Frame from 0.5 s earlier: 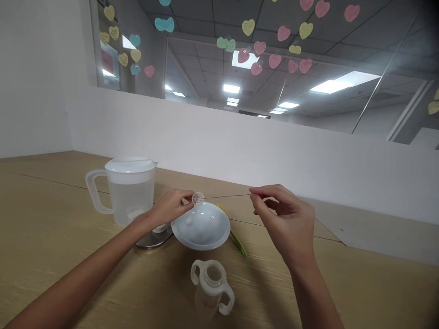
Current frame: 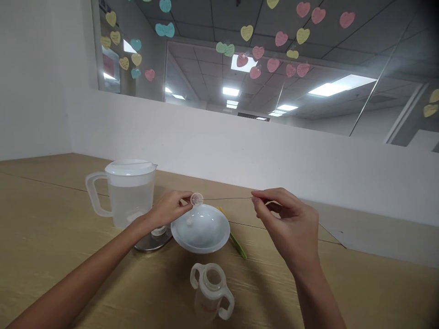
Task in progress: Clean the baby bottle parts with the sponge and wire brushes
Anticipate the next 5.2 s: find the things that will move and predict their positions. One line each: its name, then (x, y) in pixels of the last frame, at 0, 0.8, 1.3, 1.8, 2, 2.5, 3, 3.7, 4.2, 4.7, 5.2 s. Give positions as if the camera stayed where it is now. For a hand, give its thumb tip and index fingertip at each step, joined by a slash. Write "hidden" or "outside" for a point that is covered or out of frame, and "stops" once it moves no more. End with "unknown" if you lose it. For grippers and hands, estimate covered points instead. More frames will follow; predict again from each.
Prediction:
clear bottle nipple with straw: (197, 199) (203, 208) (209, 207) (211, 208) (215, 209) (211, 206) (210, 208) (215, 207) (215, 206) (214, 206) (199, 190)
thin wire straw brush: (229, 198) (229, 198) (235, 195) (229, 200) (232, 196) (229, 202) (227, 207) (230, 205) (234, 201) (244, 197) (262, 189)
left hand: (195, 203)/(198, 205) (202, 210)/(205, 213) (209, 211)/(212, 216) (211, 213)/(217, 215) (212, 213)/(216, 216) (209, 212)/(213, 213) (207, 212)/(211, 213) (211, 214)/(215, 214) (211, 213)/(215, 212) (209, 212)/(213, 210) (198, 195)/(201, 191)
right hand: (256, 200)/(251, 198) (245, 192)/(244, 187) (226, 198)/(221, 201) (218, 204)/(214, 206) (221, 201)/(218, 203) (232, 199)/(229, 204) (225, 202)/(224, 211) (223, 202)/(223, 210) (236, 196)/(235, 205) (251, 192)/(250, 197) (291, 183)/(285, 187)

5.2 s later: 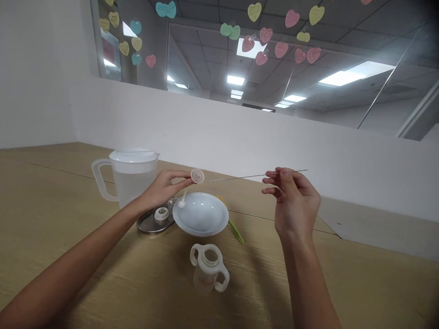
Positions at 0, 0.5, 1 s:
thin wire straw brush: (257, 175) (243, 180) (229, 185)
left hand: (196, 181)/(199, 178) (198, 184)/(204, 186) (198, 185)/(205, 185)
right hand: (285, 170)/(279, 174) (261, 177)/(255, 179) (238, 188)/(232, 187)

